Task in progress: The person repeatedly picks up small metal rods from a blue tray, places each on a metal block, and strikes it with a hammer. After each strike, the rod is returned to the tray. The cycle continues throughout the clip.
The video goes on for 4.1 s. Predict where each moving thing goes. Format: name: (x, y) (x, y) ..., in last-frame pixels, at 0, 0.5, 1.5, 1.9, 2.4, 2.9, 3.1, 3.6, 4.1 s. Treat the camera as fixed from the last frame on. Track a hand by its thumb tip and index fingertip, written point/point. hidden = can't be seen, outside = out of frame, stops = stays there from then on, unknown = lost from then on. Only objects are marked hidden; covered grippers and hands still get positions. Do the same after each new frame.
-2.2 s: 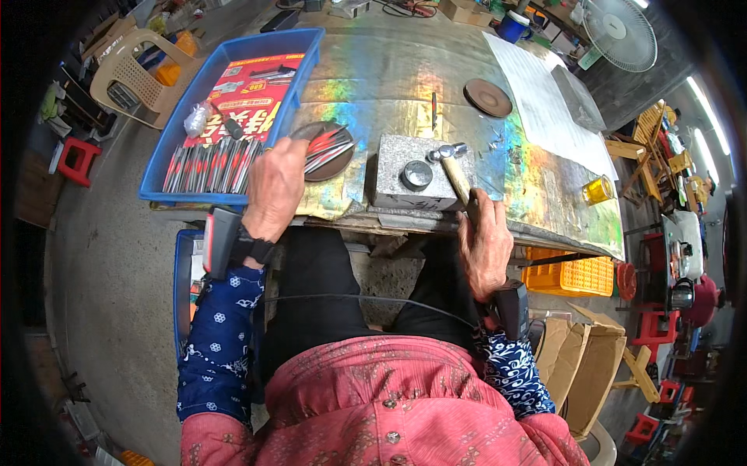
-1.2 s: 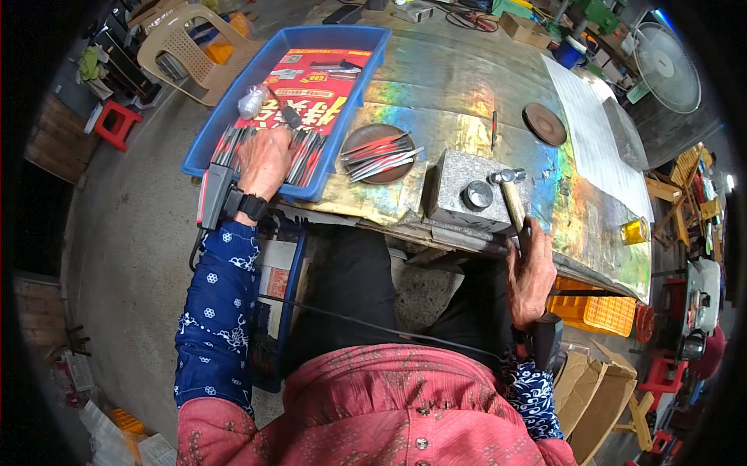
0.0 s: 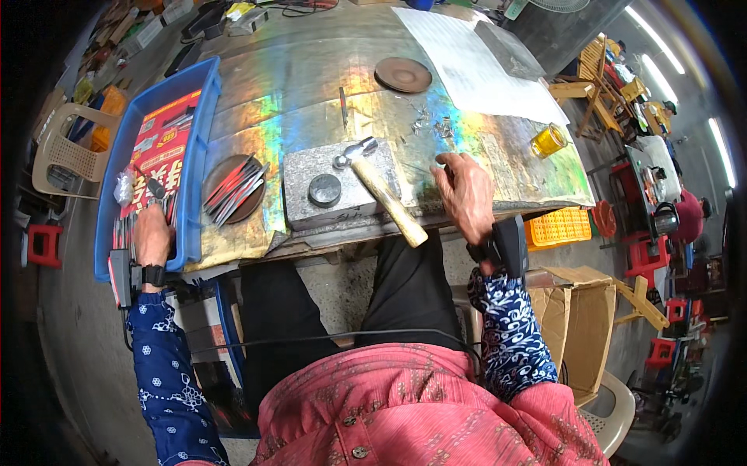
red and silver metal rod: hidden (159, 194) (143, 184) (158, 181) (250, 193) (280, 218) stops
tiny metal tip: hidden hidden hidden hidden (396, 200) (332, 241) stops
left hand: (163, 223)/(156, 219) (154, 213)/(150, 204) (147, 197)/(147, 193) (173, 194)/(175, 186) (269, 211)/(274, 200) (293, 229)/(300, 214) (290, 228)/(297, 213) (291, 229)/(299, 215) (301, 230)/(303, 216)
right hand: (436, 168)/(441, 159) (411, 149)/(411, 139) (434, 150)/(438, 147) (446, 167)/(447, 160) (407, 204)/(407, 195) (342, 245)/(340, 237) (343, 248)/(343, 241) (342, 248)/(346, 247) (341, 244)/(347, 241)

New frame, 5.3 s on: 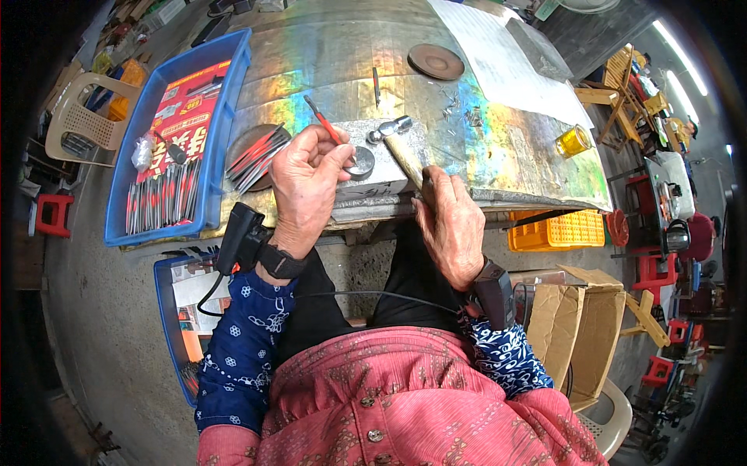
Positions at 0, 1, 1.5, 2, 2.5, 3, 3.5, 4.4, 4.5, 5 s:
ball-peen hammer with wooden handle: (407, 162) (446, 133) (422, 125) (414, 129) (434, 148) (415, 161) (405, 161) stops
red and silver metal rod: (330, 132) (364, 145) (365, 144) (364, 144) (348, 134) (243, 149) (257, 146) hidden hidden hidden
left hand: (347, 145)/(347, 138) (360, 156)/(358, 142) (361, 157)/(360, 143) (361, 154)/(359, 143) (352, 152)/(353, 142) (259, 164)/(254, 149) (252, 177)/(253, 174) (182, 185)/(181, 183) (182, 181)/(182, 179) (186, 196)/(179, 192)
right hand: (422, 200)/(431, 169) (477, 200)/(491, 161) (468, 190)/(470, 152) (461, 186)/(464, 139) (465, 188)/(468, 165) (440, 194)/(444, 164) (424, 194)/(433, 160) (427, 195)/(435, 161) stops

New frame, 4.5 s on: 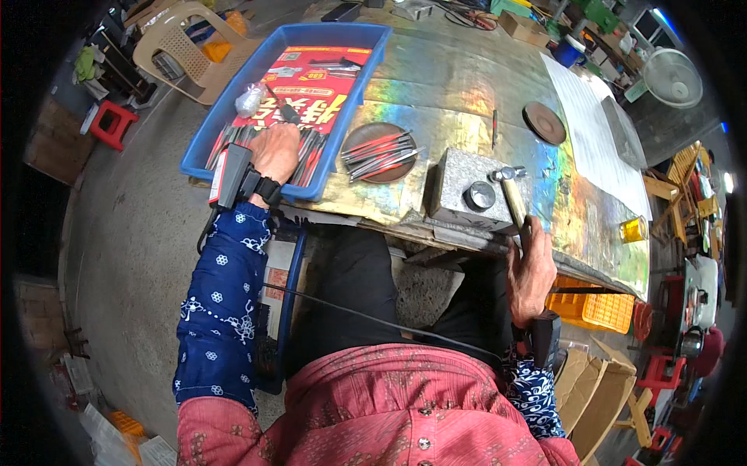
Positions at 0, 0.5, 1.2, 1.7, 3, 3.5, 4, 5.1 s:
red and silver metal rod: hidden hidden hidden hidden (431, 180) (453, 203) (453, 207) (449, 162)
tiny metal tip: hidden hidden hidden hidden (502, 247) (483, 249) (482, 251) hidden
left hand: (285, 143)/(284, 141) (280, 158)/(274, 152) (272, 158)/(262, 148) (268, 157)/(264, 147) (441, 206)/(444, 187) (461, 215)/(465, 204) (465, 224)/(465, 209) (465, 180)/(465, 172)
right hand: (515, 242)/(532, 215) (518, 237)/(532, 219) (545, 205)/(548, 198) (541, 195)/(543, 194) (508, 254)/(507, 244) (489, 257)/(497, 243) (489, 258)/(497, 251) (514, 236)/(526, 225)

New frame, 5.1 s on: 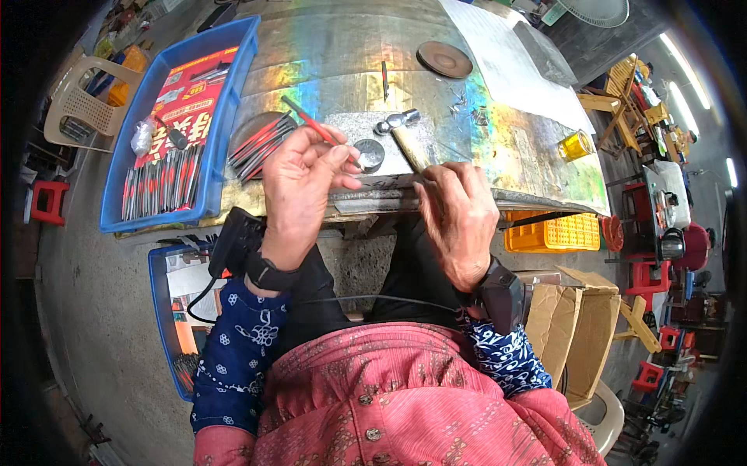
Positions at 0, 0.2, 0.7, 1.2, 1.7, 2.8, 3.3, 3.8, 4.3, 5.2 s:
ball-peen hammer with wooden handle: (413, 153) (413, 152) (413, 153) (472, 133) (587, 102) (457, 134) (429, 153) (420, 154) stops
red and silver metal rod: (321, 132) (338, 122) (351, 127) (375, 136) (379, 137) (372, 127) (248, 147) (264, 133) (260, 135) hidden
left hand: (343, 145)/(343, 136) (353, 137)/(355, 128) (360, 140)/(361, 132) (370, 148)/(371, 137) (371, 149)/(371, 135) (366, 143)/(366, 133) (249, 163)/(246, 145) (256, 169)/(257, 162) (262, 172)/(265, 166) (192, 171)/(186, 169)
right hand: (422, 186)/(431, 171) (430, 192)/(437, 163) (430, 192)/(437, 162) (489, 190)/(501, 159) (550, 201)/(574, 153) (484, 181)/(489, 151) (448, 187)/(453, 156) (435, 187)/(444, 155) (438, 187)/(447, 155) (439, 184)/(447, 161)

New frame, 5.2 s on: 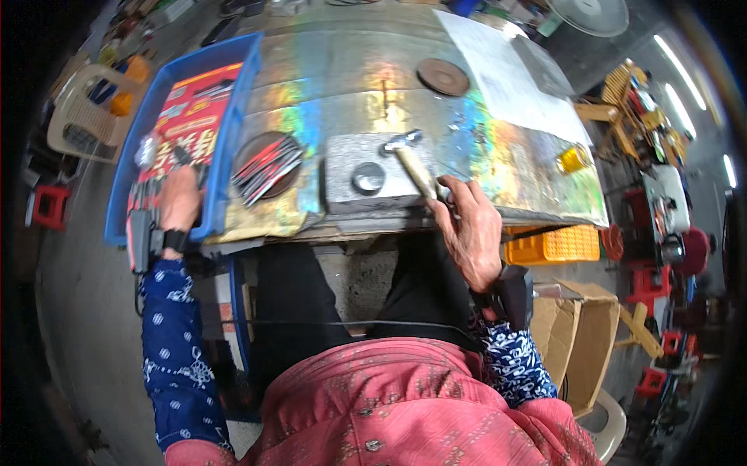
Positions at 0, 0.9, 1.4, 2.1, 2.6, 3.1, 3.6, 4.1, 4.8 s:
red and silver metal rod: hidden (180, 165) (223, 139) (331, 161) (335, 186) (335, 196) (336, 197) (329, 187) (340, 143)
tiny metal tip: hidden hidden hidden (461, 185) (388, 222) (383, 225) (386, 224) (379, 216) hidden
left hand: (195, 187)/(188, 185) (180, 179)/(177, 177) (236, 154)/(233, 129) (342, 177)/(336, 167) (347, 192)/(351, 176) (343, 202)/(354, 189) (348, 207)/(360, 194) (345, 194)/(352, 184) (356, 159)/(358, 151)
right hand: (439, 204)/(447, 182) (457, 149)/(460, 148) (456, 151)/(458, 147) (466, 191)/(464, 181) (401, 221)/(397, 216) (393, 229)/(396, 229) (393, 229)/(395, 228) (391, 221)/(401, 216) (429, 212)/(438, 181)

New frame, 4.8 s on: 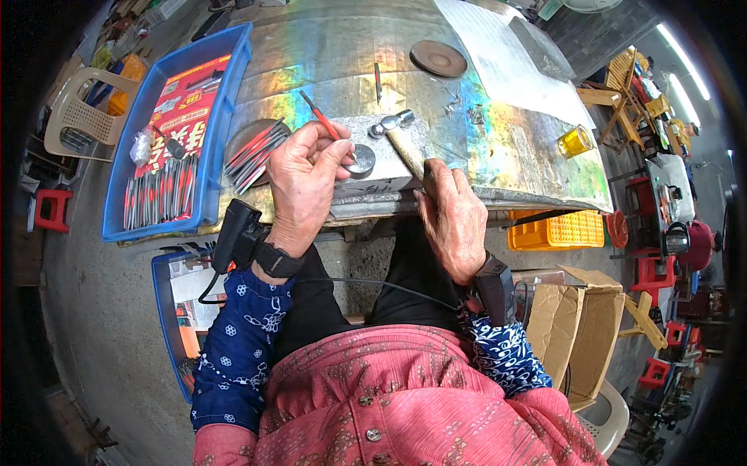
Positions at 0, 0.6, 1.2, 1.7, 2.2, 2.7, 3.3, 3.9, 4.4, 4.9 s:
ball-peen hammer with wooden handle: (409, 155) (423, 148) (485, 110) (443, 112) (449, 118) (442, 144) (414, 156) stops
red and silver metal rod: (328, 126) (357, 143) (364, 142) (364, 143) (365, 143) (301, 130) (247, 147) (258, 141) hidden hidden
left hand: (345, 141)/(346, 133) (359, 152)/(358, 144) (365, 153)/(362, 142) (364, 153)/(361, 142) (360, 154)/(362, 141) (315, 138)/(323, 130) (265, 160)/(265, 149) (248, 179)/(249, 171) (263, 168)/(257, 140) (266, 157)/(260, 142)
right hand: (424, 194)/(432, 161) (443, 184)/(447, 154) (517, 204)/(529, 156) (495, 184)/(497, 133) (485, 177)/(486, 144) (465, 181)/(468, 157) (427, 185)/(437, 159) (464, 161)/(451, 167) (453, 165)/(448, 169) (451, 167)/(449, 168)

